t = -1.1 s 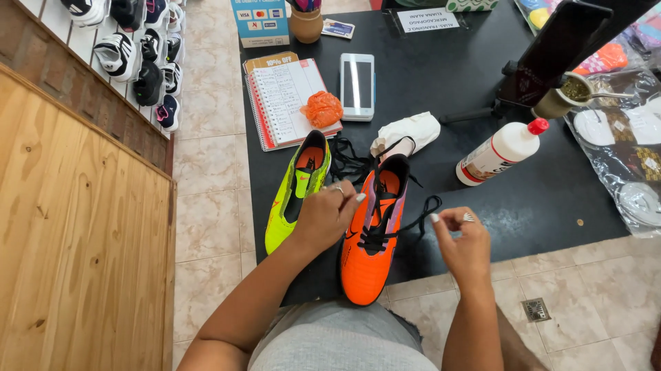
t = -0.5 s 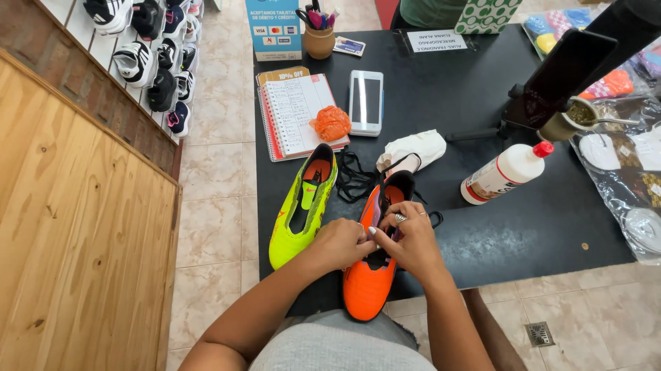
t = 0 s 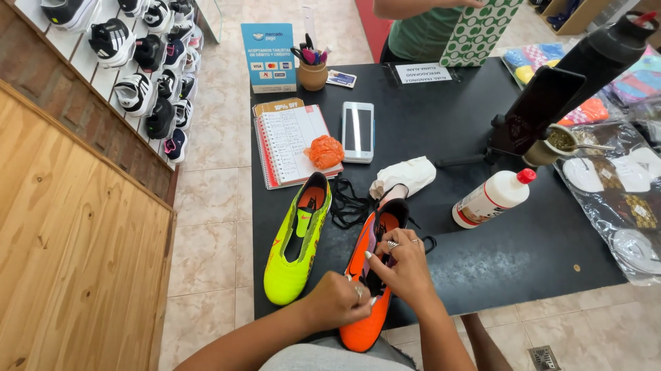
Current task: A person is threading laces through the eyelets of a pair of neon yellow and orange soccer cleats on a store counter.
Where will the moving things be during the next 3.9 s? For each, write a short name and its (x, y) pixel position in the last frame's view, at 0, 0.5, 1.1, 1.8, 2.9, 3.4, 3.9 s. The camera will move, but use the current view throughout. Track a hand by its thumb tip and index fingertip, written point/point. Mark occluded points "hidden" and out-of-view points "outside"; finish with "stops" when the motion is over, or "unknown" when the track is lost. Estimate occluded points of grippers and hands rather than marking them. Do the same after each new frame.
black shoelace of the orange cleat: (370, 282) (371, 282) (370, 286) (371, 284) (374, 282) (392, 240) (389, 238)
left hand: (372, 299)/(353, 305) (364, 280)/(348, 284) (367, 273)/(349, 278) (355, 305)/(332, 302) (361, 310)/(347, 310) (255, 237)/(306, 256) (372, 285)/(376, 277)
right hand: (370, 256)/(381, 266) (371, 256)/(380, 264) (370, 258)/(377, 260) (369, 257)/(382, 262) (411, 277)/(410, 294) (430, 187)/(427, 160) (419, 182)/(414, 162)

